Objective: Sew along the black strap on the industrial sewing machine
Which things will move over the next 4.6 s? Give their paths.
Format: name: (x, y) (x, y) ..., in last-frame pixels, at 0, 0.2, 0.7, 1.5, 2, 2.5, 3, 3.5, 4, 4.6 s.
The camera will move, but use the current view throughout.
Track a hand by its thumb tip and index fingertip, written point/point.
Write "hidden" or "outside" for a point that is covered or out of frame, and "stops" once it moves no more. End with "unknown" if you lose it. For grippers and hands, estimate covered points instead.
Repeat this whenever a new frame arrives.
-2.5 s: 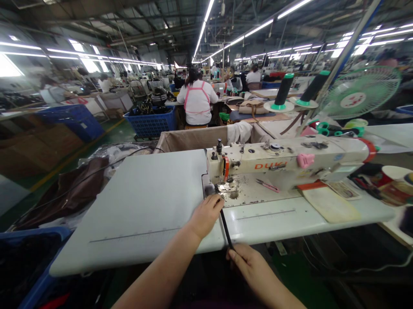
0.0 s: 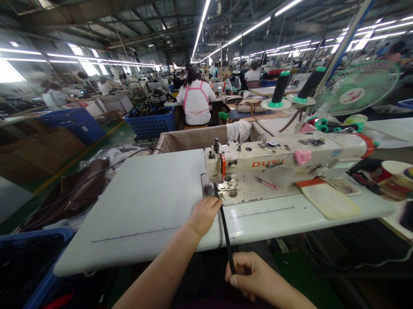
right hand: (225, 280)/(229, 281) (230, 284)/(238, 276) (228, 275)/(229, 272) (234, 280)/(245, 286) (231, 250)/(232, 271) (224, 253)/(226, 272) (233, 256)/(236, 277) (236, 269)/(239, 291) (235, 267)/(237, 287) (234, 247)/(230, 256)

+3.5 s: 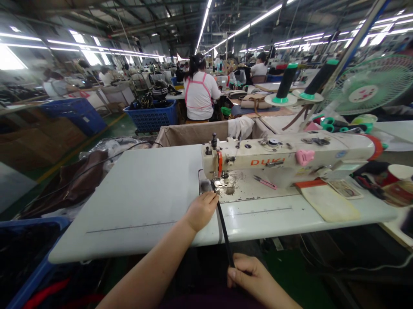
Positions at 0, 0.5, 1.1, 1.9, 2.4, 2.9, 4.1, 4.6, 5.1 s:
right hand: (227, 268)/(230, 289) (226, 265)/(227, 284) (226, 246)/(223, 253) (228, 255)/(225, 271) (226, 255)/(224, 272) (226, 256)/(223, 273) (226, 255)/(223, 268) (227, 254)/(224, 270) (226, 255)/(224, 272)

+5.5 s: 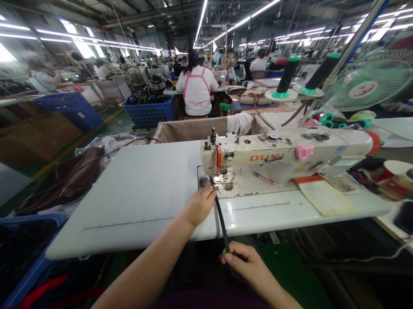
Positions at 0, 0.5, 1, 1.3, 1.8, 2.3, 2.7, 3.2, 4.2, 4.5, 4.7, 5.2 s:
right hand: (223, 253)/(225, 266) (225, 244)/(220, 254) (224, 248)/(221, 263) (224, 247)/(221, 262) (224, 248)/(222, 263) (222, 256)/(223, 268) (224, 245)/(219, 254) (225, 248)/(221, 263) (225, 250)/(224, 267) (224, 252)/(223, 270) (222, 252)/(222, 258) (226, 246)/(222, 264)

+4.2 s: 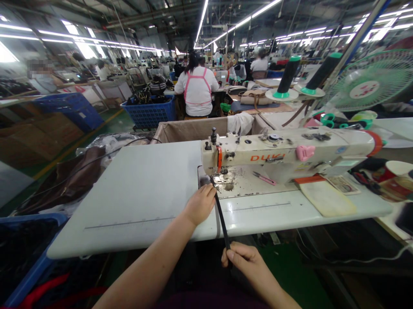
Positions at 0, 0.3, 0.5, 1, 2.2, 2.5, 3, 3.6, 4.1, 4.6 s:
right hand: (226, 250)/(224, 267) (225, 252)/(224, 270) (222, 253)/(223, 259) (226, 246)/(222, 264) (225, 249)/(224, 268) (225, 248)/(223, 264) (226, 252)/(225, 273) (226, 243)/(219, 246) (227, 247)/(223, 261) (227, 248)/(224, 266)

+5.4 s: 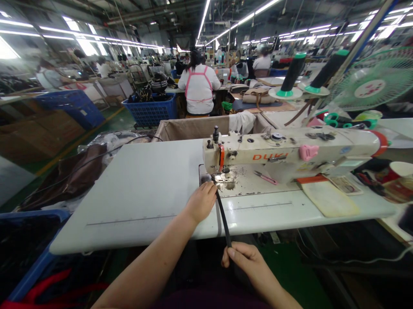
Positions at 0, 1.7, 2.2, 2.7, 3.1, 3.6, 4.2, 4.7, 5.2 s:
right hand: (226, 247)/(226, 266) (226, 245)/(223, 257) (226, 245)/(224, 261) (226, 245)/(223, 260) (225, 246)/(224, 262) (224, 245)/(220, 249) (227, 246)/(224, 263) stops

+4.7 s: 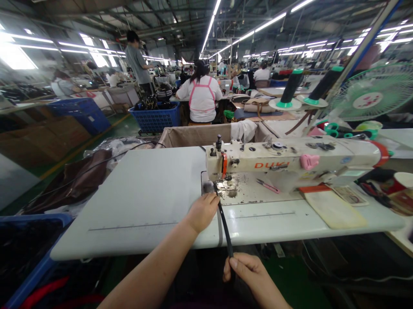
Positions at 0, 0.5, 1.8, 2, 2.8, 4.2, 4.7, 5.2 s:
right hand: (229, 257)/(226, 277) (227, 257)/(226, 279) (226, 235)/(219, 238) (226, 243)/(222, 254) (228, 252)/(226, 272) (227, 252)/(223, 256) (229, 252)/(224, 269) (228, 254)/(225, 270)

